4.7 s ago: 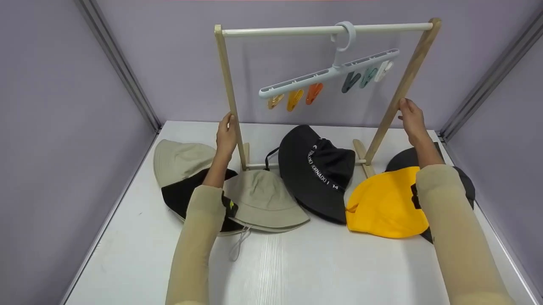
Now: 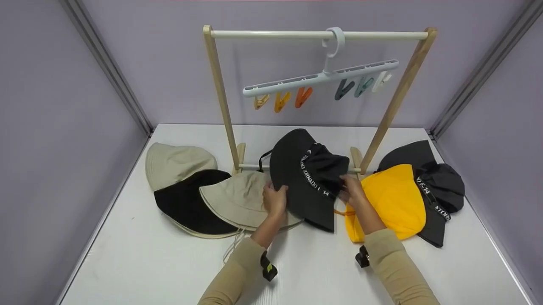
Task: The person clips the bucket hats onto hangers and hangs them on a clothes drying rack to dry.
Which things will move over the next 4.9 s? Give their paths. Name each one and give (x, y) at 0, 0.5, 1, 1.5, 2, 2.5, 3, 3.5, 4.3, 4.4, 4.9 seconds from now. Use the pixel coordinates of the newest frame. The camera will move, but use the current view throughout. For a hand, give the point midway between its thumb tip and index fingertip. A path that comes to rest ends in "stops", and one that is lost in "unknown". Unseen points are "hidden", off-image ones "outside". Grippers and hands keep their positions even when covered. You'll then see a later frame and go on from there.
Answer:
black bucket hat with white lettering: (308, 176) (308, 177) (305, 178) (305, 177) (305, 175) (306, 174) (317, 170) (320, 171) (326, 170) (327, 170) (332, 169)
left hand: (276, 184) (274, 189) (274, 188) (275, 191) (278, 193) (285, 188) (291, 188) (293, 189) (298, 182) (304, 182) (324, 173)
right hand: (337, 177) (329, 181) (326, 182) (326, 182) (326, 173) (321, 185) (332, 174) (330, 174) (333, 170) stops

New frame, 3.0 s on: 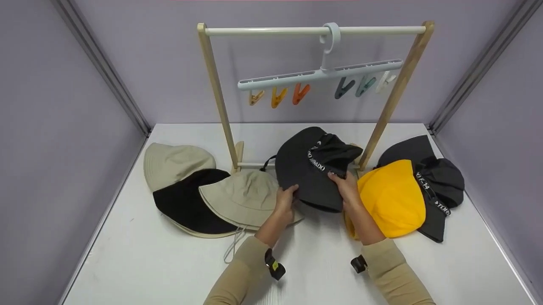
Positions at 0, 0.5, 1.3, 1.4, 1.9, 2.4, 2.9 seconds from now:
black bucket hat with white lettering: (316, 167) (319, 168) (325, 167) (325, 167) (330, 166) stops
left hand: (290, 186) (292, 186) (297, 180) (303, 180) (322, 170) (331, 156) (332, 140)

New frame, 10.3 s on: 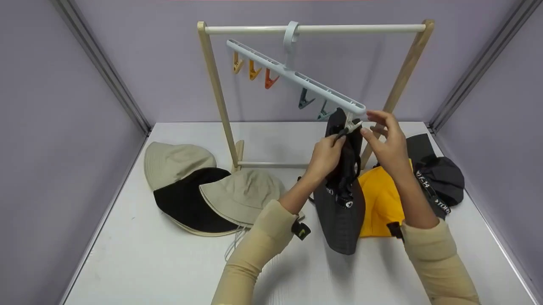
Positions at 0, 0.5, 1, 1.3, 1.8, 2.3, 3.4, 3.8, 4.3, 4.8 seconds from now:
black bucket hat with white lettering: (341, 183) (343, 177) (343, 166) (349, 151) (354, 139) (362, 137) (360, 143) (350, 148) (339, 150) (355, 144)
left hand: (343, 141) (348, 134) (352, 132) (352, 138) (350, 159) (367, 164) (368, 178) (361, 179) (354, 178) (356, 170)
right hand: (363, 124) (353, 184) (358, 184) (362, 170) (368, 153) (379, 152) (379, 158) (374, 162) (367, 174) (370, 166)

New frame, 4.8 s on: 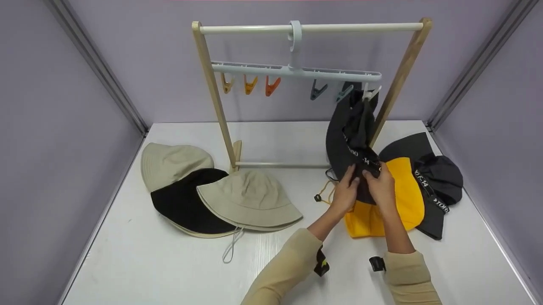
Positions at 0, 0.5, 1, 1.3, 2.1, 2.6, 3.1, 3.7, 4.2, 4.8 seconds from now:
yellow bucket hat: (399, 197) (399, 197) (399, 197) (399, 197) (399, 197) (399, 197) (399, 197) (391, 202) stops
left hand: (355, 170) (351, 172) (351, 176) (346, 175) (338, 200) (340, 204) (346, 208) (355, 213) (359, 212) (357, 205)
right hand: (369, 166) (365, 166) (368, 172) (370, 171) (420, 191) (424, 201) (418, 207) (408, 209) (408, 207) (405, 200)

